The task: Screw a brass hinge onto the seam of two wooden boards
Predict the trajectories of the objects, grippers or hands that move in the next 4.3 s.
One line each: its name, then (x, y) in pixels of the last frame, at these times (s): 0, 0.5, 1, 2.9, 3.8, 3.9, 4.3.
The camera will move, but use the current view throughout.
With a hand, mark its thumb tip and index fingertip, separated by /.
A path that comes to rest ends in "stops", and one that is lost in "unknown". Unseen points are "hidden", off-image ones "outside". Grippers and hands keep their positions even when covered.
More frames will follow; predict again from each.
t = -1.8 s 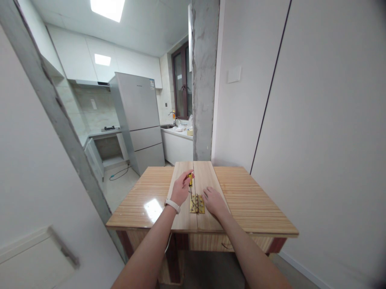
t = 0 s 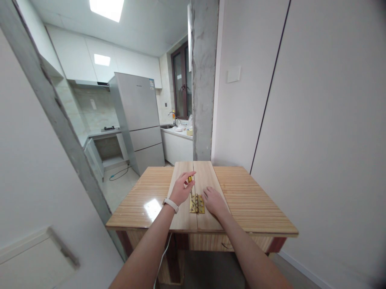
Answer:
yellow and black screwdriver: (191, 185) (190, 184) (185, 185) (199, 189) (209, 191) stops
left hand: (193, 181)/(196, 172) (194, 183)/(192, 175) (191, 183)/(190, 183) (198, 193)/(202, 183) (200, 214)/(196, 197) stops
right hand: (203, 194)/(204, 194) (203, 194)/(203, 194) (203, 194)/(203, 193) (197, 190)/(197, 189) (212, 183)/(214, 187) (212, 183)/(214, 187) (211, 178)/(215, 184)

